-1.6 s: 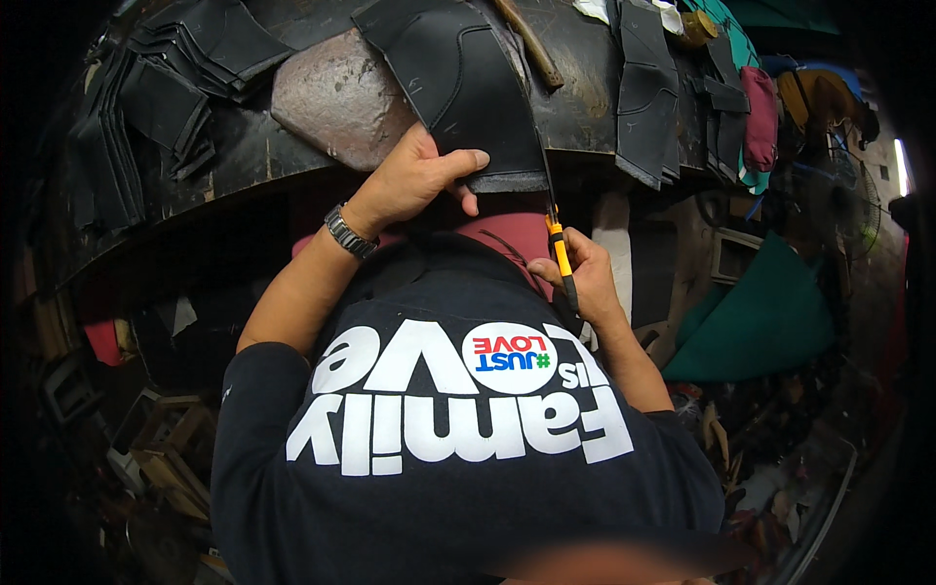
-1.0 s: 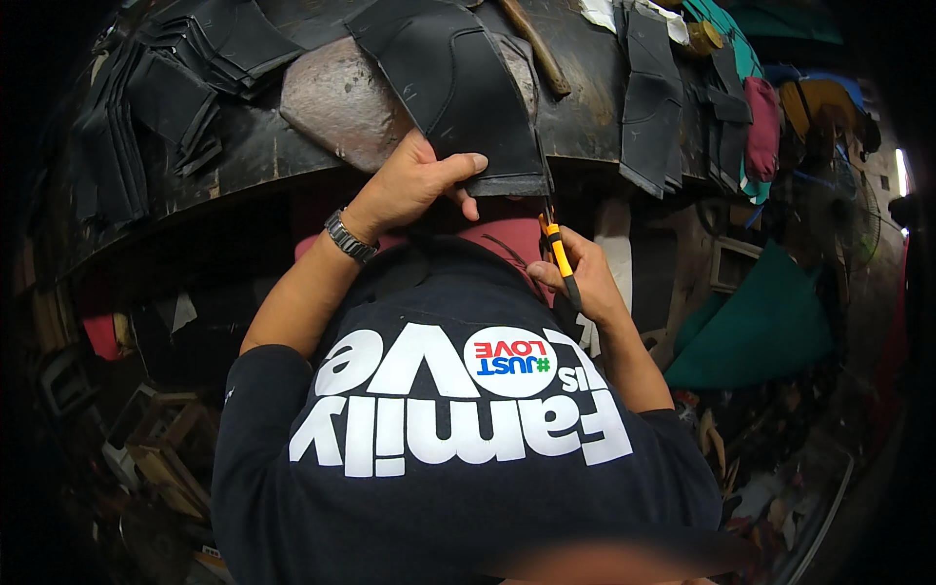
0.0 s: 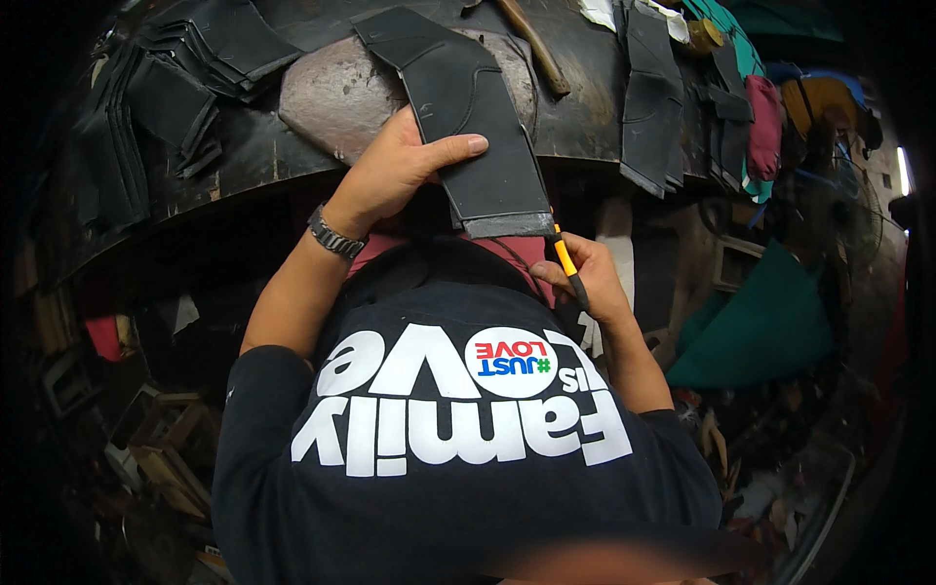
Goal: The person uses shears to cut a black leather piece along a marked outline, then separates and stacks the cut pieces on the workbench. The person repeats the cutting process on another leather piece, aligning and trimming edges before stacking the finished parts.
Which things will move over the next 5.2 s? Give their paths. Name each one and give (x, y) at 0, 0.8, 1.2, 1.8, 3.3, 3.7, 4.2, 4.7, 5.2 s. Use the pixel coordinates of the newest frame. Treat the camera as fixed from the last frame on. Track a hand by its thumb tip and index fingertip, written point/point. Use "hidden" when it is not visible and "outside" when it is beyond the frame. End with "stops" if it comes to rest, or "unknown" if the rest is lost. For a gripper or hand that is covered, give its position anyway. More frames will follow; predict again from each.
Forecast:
yellow-handled shears: (559, 241) (557, 239) (554, 233) (550, 238) (544, 234) (543, 234) (544, 227) (543, 228) (548, 201)
black leather panel: (468, 117) (469, 126) (473, 138) (472, 145) (474, 161) (472, 163) (476, 167) (474, 165) (481, 158)
left hand: (482, 146)/(485, 131) (497, 183)/(501, 157) (498, 202)/(501, 168) (483, 159)/(486, 133) (476, 125)/(481, 108) (478, 140)/(476, 107) (481, 148)/(478, 114) (483, 147)/(483, 116) (493, 134)/(496, 106)
right hand: (526, 268)/(547, 267) (522, 272)/(526, 246) (529, 255)/(529, 240) (520, 267)/(526, 257) (519, 262)/(529, 257) (522, 264)/(529, 257) (521, 254)/(528, 244) (517, 254)/(526, 242) (516, 233)/(517, 209)

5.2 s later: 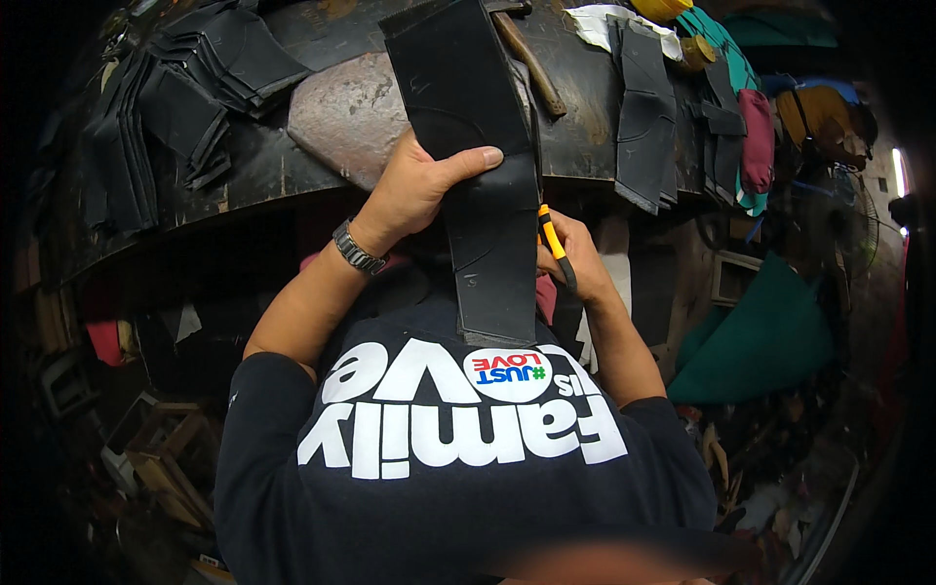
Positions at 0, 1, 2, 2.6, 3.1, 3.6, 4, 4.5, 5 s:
yellow-handled shears: (544, 219) (542, 200) (543, 193) (546, 188) (548, 177) (563, 192) (642, 195) (712, 117) (603, 17)
black leather panel: (480, 178) (479, 173) (491, 186) (496, 188) (500, 193) (456, 191) (498, 151) (659, 113) (659, 113)
thin black leather trimmings: hidden hidden hidden hidden hidden (477, 96) (477, 96) (477, 96) (520, 110)
left hand: (491, 155)/(494, 128) (491, 149)/(492, 127) (505, 172)/(509, 164) (509, 186)/(514, 186) (517, 197)/(521, 192) (415, 109)/(449, 131) (454, 95)/(500, 107) (519, 198)/(549, 168) (511, 155)/(516, 99)
right hand: (513, 251)/(514, 227) (514, 230)/(524, 226) (516, 208)/(526, 202) (513, 199)/(527, 190) (512, 192)/(530, 181) (516, 264)/(519, 216) (552, 216)/(569, 191) (670, 131)/(690, 134) (587, 53)/(593, 49)

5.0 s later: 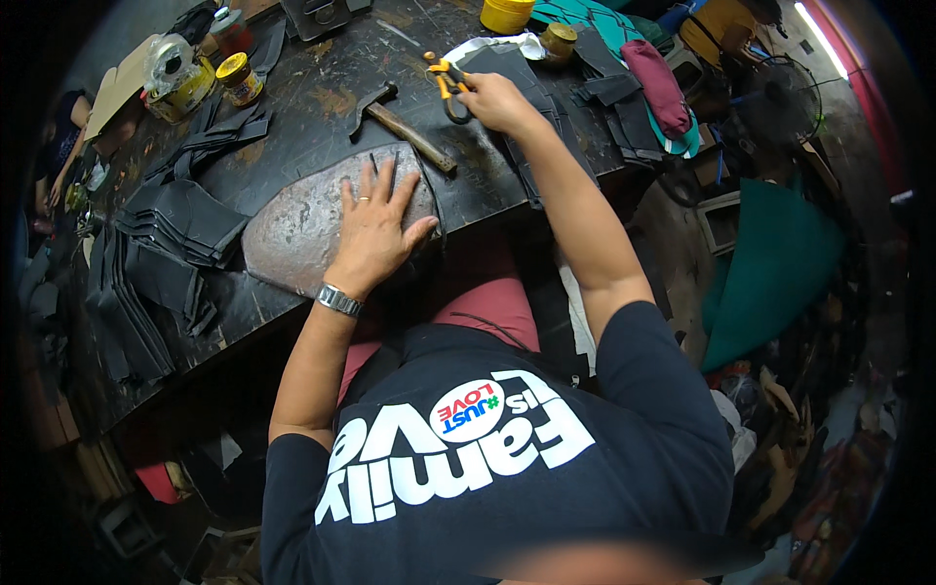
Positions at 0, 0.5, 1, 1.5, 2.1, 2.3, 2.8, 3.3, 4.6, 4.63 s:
yellow-handled shears: (439, 69) (417, 77) (401, 80) stops
black leather panel: (535, 114) (535, 114) (513, 106) (546, 101) (533, 96) (566, 99) (470, 117) (479, 139) stops
black leather panel: hidden hidden hidden hidden hidden hidden (548, 123) (514, 94) (530, 87) (517, 93)
thin black leather trimmings: (414, 183) (438, 224) (438, 224) hidden hidden hidden hidden hidden hidden hidden
left hand: (429, 222)/(412, 174) (458, 336)/(482, 309) (360, 230)/(361, 204) (366, 227)/(365, 208) stops
right hand: (461, 99)/(467, 91) (439, 95)/(447, 82) (498, 137)/(534, 80) (532, 110)/(578, 81) (522, 115)/(555, 81) (544, 102)/(577, 76) (463, 140)/(488, 87) (497, 117)/(534, 75) (501, 112)/(541, 68) (490, 115)/(531, 69)

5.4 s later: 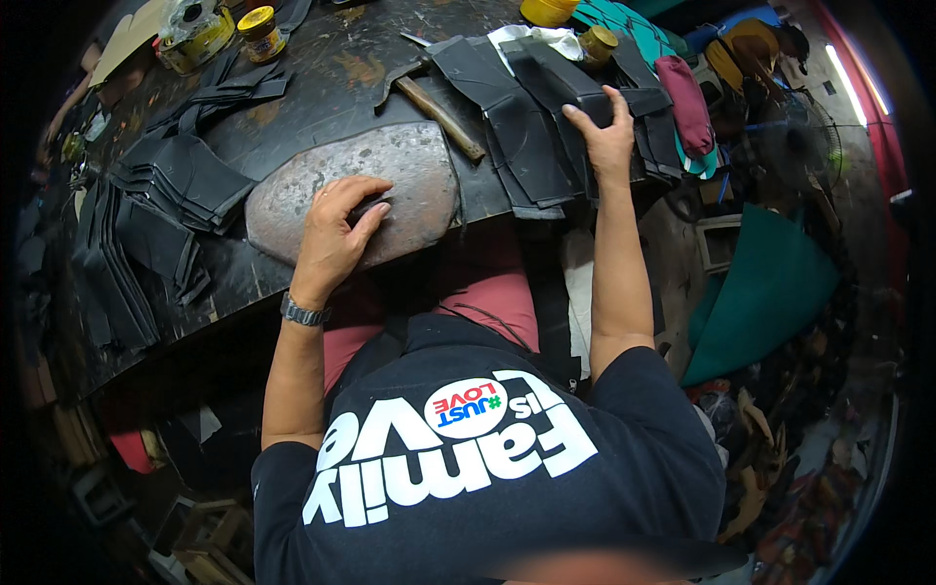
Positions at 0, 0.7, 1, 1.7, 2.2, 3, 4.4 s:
black leather panel: (507, 120) (497, 101) (510, 84) (499, 100) stops
bunch of black leather straps: (244, 88) (244, 88) (244, 88) (244, 88) (215, 101) (210, 90) (332, 171)
left hand: (384, 207)/(384, 186) (389, 208)/(389, 188) (392, 208)/(392, 187) (302, 230)/(301, 219) (307, 234)/(304, 222) (300, 231)/(299, 219) (321, 205)/(305, 186)
right hand: (564, 110)/(605, 88) (490, 135)/(516, 80) (494, 109)/(523, 60) (215, 99)/(211, 76) (223, 95)/(206, 85) (196, 67)/(192, 61) (382, 204)/(355, 189)

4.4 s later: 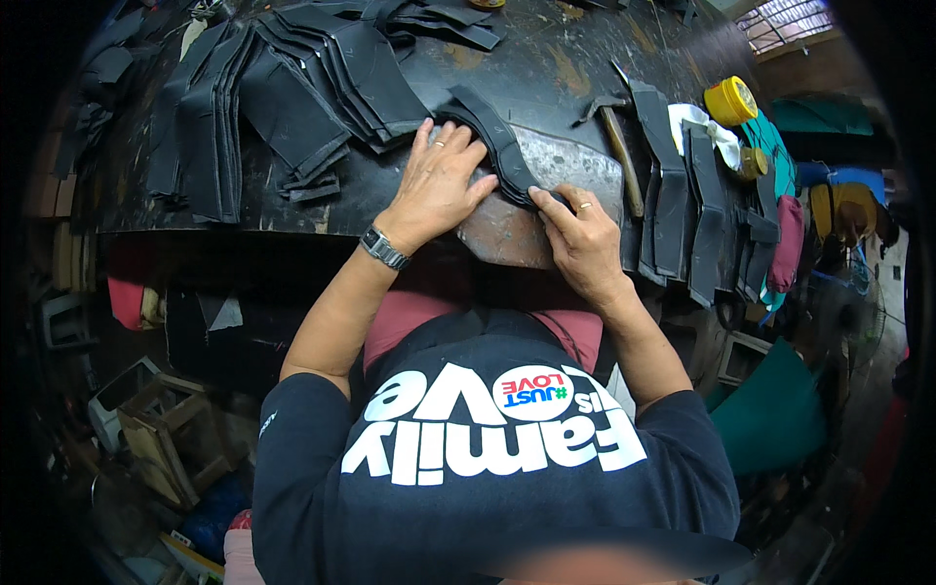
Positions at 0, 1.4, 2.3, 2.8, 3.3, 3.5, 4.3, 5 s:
bunch of black leather straps: (497, 146) (511, 154) (513, 142) (533, 151) (534, 143) (539, 142) (545, 154) (555, 164)
curved black leather strap: hidden hidden hidden hidden hidden hidden (570, 101) (516, 136)
left hand: (490, 178)/(482, 152) (495, 170)/(467, 128) (494, 158)/(477, 150) (492, 162)/(475, 149) (484, 150)/(471, 134) (493, 137)/(479, 118) (536, 129)/(519, 121) (524, 147)/(526, 129)
right hand: (551, 212)/(537, 187) (553, 177)/(551, 158) (541, 169)/(546, 146) (583, 144)/(584, 106) (572, 161)/(580, 123) (573, 169)/(587, 129) (579, 163)/(583, 126) (593, 120)/(588, 95)

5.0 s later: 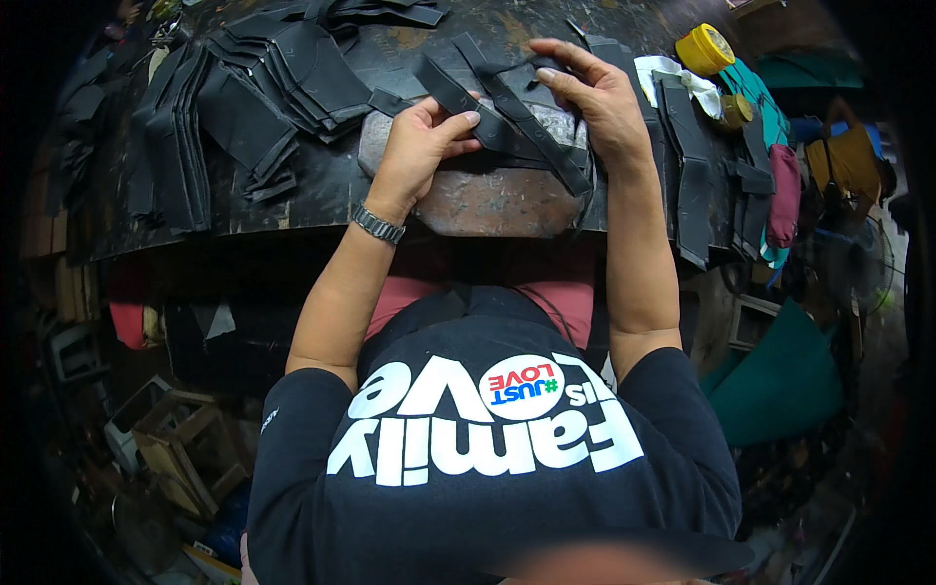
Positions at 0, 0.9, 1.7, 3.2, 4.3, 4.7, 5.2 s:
black leather panel: (652, 139) (652, 139) (652, 139) (652, 139) (630, 145) (625, 169) (621, 191)
bunch of black leather straps: (512, 129) (481, 99) (543, 159) stops
curved black leather strap: (465, 105) (461, 111) (468, 100) (493, 94) (712, 234) (619, 236) (587, 211)
left hand: (474, 114)/(476, 97) (471, 115)/(478, 108) (436, 82)/(475, 76) (508, 88)/(530, 63) (618, 96)/(615, 103) (602, 153)/(612, 163) (601, 166)/(621, 176)
right hand: (540, 75)/(533, 52) (493, 138)/(498, 99) (493, 131)/(492, 98) (571, 154)/(597, 134) (738, 253)/(736, 249) (704, 243)/(702, 236) (654, 217)/(663, 198)

